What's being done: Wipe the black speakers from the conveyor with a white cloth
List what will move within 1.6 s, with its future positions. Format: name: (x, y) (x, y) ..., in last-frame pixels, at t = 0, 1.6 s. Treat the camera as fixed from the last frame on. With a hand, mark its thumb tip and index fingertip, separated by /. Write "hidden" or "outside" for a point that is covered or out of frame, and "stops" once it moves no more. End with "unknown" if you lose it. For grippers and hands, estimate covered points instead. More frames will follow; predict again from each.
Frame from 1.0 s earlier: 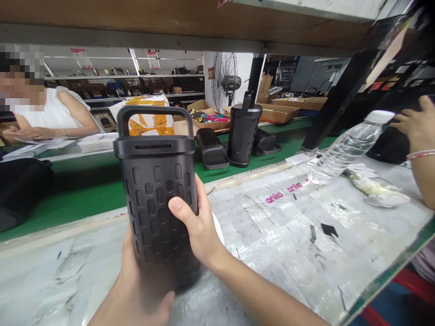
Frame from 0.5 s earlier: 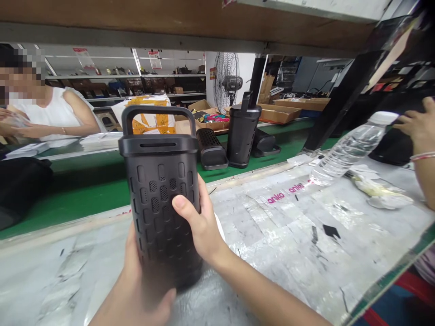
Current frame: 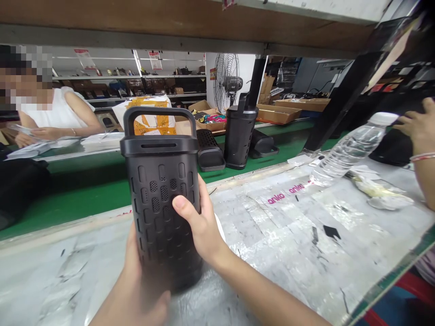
left hand: (162, 279)/(149, 224) (175, 263)/(125, 220)

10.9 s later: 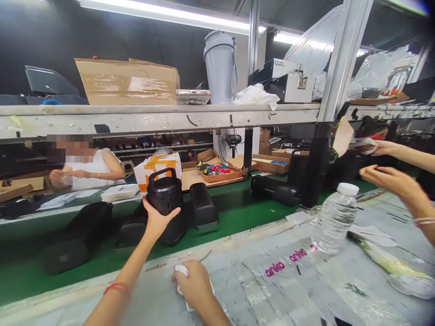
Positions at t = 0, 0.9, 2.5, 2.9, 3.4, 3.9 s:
black speaker with handle: (167, 208) (104, 313) (86, 325) (74, 325) (40, 324) (50, 320)
white cloth: (184, 276) (209, 293) (209, 293) (209, 293) (175, 294) outside
left hand: (179, 207)/(144, 195) (95, 285)/(107, 286) (83, 278)/(96, 277) (48, 283)/(54, 287) (2, 302)/(6, 303) (10, 300)/(42, 286)
right hand: (174, 268)/(174, 282) (166, 281)/(159, 276) outside/(127, 293) outside/(138, 286) (163, 288)/(166, 271) outside

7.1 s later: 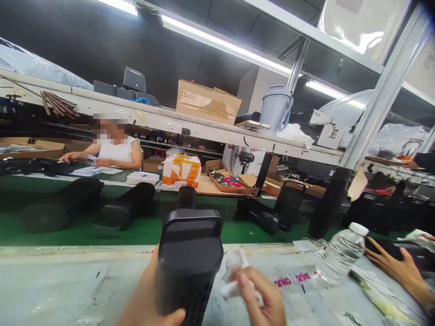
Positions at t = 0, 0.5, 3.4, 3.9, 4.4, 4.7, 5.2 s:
black speaker with handle: (188, 270) (172, 259) hidden (130, 283) (132, 284) (138, 286) (138, 286)
white cloth: (236, 274) (225, 302) stops
left hand: (189, 301)/(184, 242) (174, 257)/(161, 229) unknown
right hand: (235, 281)/(228, 293) (171, 295)/(193, 233) unknown

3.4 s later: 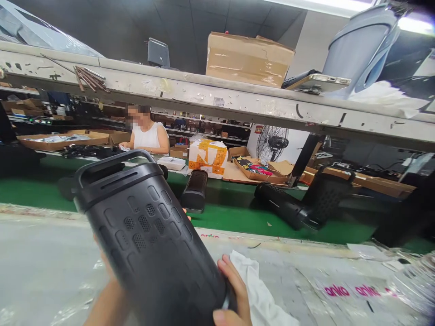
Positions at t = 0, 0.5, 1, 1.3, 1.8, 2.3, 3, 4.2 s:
black speaker with handle: hidden (165, 262) (167, 262) (173, 266) (173, 266) (173, 259) stops
white cloth: (260, 292) (260, 292) (260, 292) (260, 292) (260, 292) (250, 294) (205, 296) (208, 314)

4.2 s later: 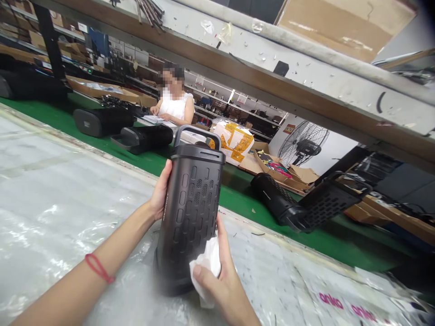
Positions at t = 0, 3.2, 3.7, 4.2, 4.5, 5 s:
white cloth: (206, 267) (241, 256) (241, 256) (231, 255) (209, 254) (209, 256)
clear plastic water bottle: hidden (384, 259) (380, 267) stops
right hand: (196, 261)/(215, 214) (375, 246)/(385, 237) (274, 244)/(275, 245) (239, 245)/(238, 252) (204, 260)/(197, 259) (215, 258)/(207, 258)

